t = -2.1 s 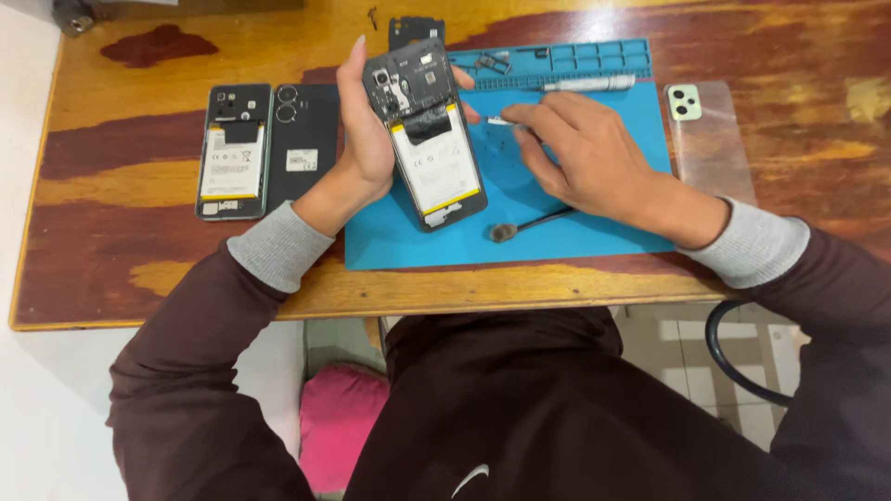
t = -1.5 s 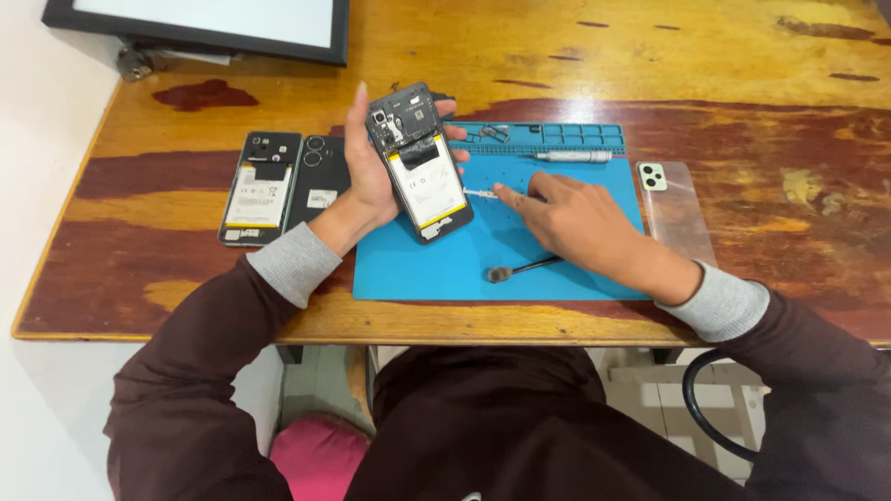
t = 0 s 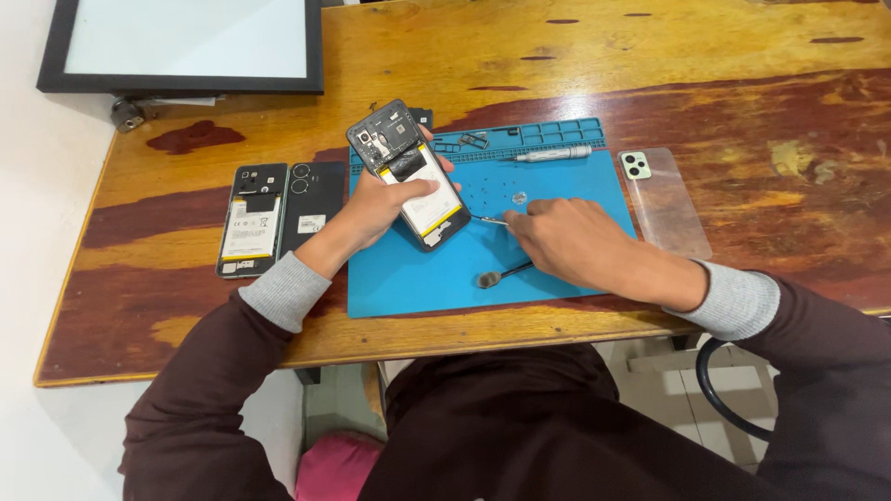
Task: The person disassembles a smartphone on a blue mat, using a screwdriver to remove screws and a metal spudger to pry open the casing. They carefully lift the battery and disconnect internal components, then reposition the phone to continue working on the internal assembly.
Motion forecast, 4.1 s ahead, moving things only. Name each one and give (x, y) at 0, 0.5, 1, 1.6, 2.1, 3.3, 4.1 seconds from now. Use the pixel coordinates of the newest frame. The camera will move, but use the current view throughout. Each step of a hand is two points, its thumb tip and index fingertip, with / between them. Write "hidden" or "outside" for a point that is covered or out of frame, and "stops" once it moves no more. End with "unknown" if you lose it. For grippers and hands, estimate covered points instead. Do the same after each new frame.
left hand: (436, 186)/(434, 138) (438, 186)/(437, 136) (428, 202)/(447, 155) (432, 205)/(449, 158) (429, 203)/(444, 159) (428, 193)/(445, 154) (432, 182)/(442, 152)
right hand: (519, 237)/(511, 221) (515, 239)/(507, 217) (513, 222)/(509, 198) (516, 210)/(516, 189) (516, 208)/(516, 191) (509, 221)/(504, 200) (511, 240)/(504, 224)

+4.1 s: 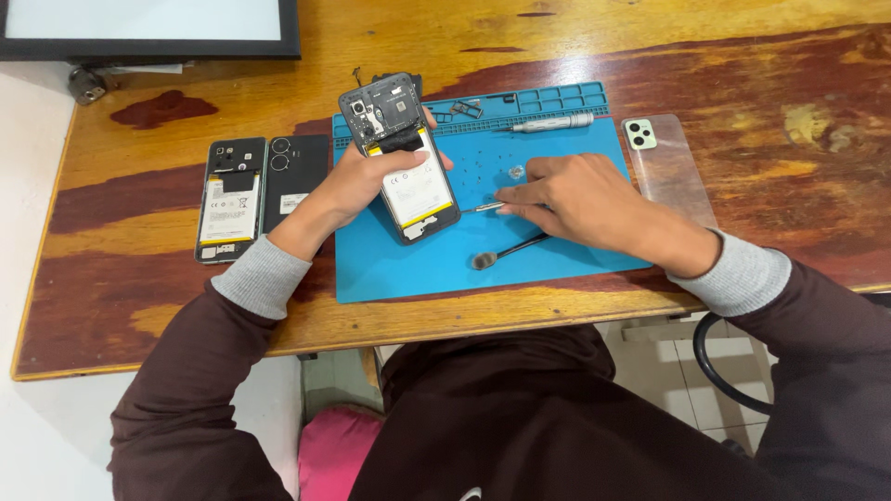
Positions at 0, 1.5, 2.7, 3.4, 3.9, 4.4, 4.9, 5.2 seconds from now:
left hand: (425, 155)/(434, 122) (437, 160)/(445, 140) (379, 103)/(456, 95) (396, 118)/(464, 108) (383, 117)/(466, 106) (370, 105)/(466, 114) (402, 117)/(480, 139) (401, 118)/(479, 140)
right hand: (507, 216)/(501, 198) (506, 205)/(490, 179) (526, 151)/(507, 120) (528, 149)/(514, 125) (514, 168)/(496, 139) (521, 170)/(496, 138) (526, 177)/(490, 149) (528, 180)/(492, 150)

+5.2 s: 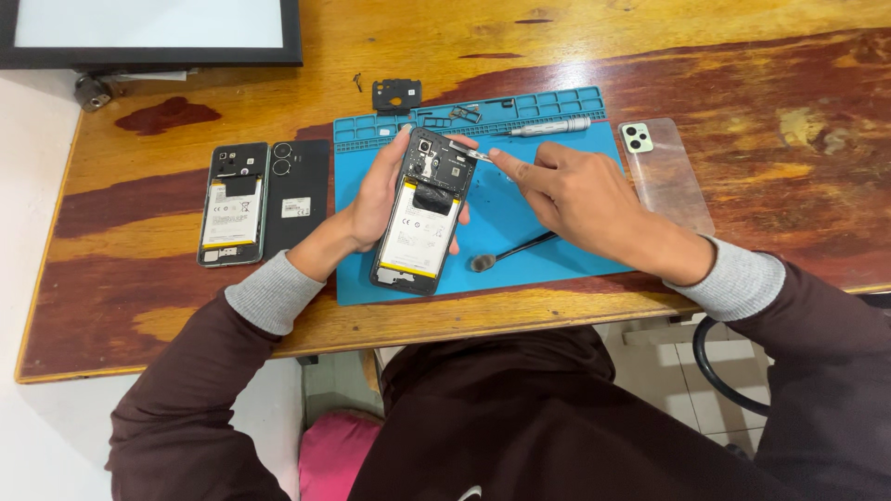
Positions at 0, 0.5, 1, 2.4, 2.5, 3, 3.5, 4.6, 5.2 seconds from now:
left hand: (401, 123)/(478, 144) (406, 127)/(481, 150) (418, 139)/(488, 162) (419, 143)/(489, 166) (420, 142)/(490, 166) (418, 144)/(488, 166) (418, 148)/(476, 205) stops
right hand: (527, 183)/(491, 154) (520, 188)/(485, 160) (522, 200)/(488, 166) (517, 200)/(488, 167) stops

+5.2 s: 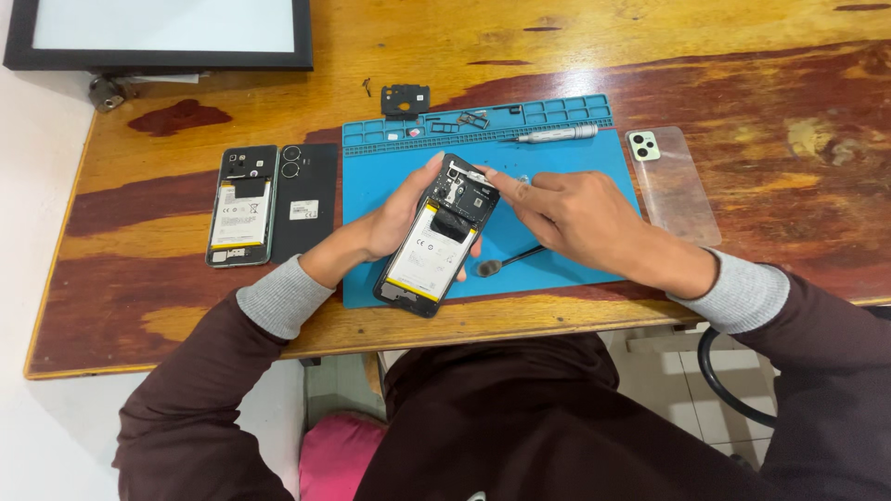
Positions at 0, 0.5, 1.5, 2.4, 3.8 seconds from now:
left hand: (430, 154)/(486, 213) (429, 153)/(492, 186) (432, 151)/(502, 182) (431, 143)/(495, 216) (427, 135)/(474, 207)
right hand: (517, 208)/(488, 171) (519, 205)/(500, 177) (523, 188)/(510, 164) (543, 176)/(515, 156) (520, 212)/(493, 191)

